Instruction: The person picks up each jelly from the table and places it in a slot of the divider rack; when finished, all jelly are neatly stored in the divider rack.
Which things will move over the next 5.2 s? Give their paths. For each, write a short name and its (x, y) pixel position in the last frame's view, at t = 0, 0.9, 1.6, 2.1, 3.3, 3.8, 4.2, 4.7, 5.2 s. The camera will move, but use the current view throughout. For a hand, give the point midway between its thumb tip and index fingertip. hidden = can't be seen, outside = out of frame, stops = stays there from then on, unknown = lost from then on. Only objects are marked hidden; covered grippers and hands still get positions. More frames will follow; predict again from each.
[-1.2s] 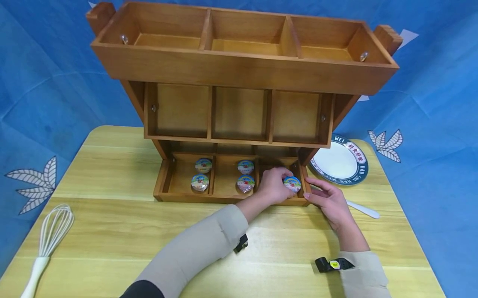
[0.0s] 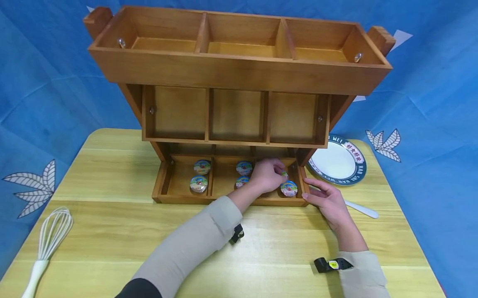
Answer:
left hand: (287, 173) (282, 171) (286, 177) (286, 178) (289, 171) (289, 172) (289, 173) (286, 166) (262, 181)

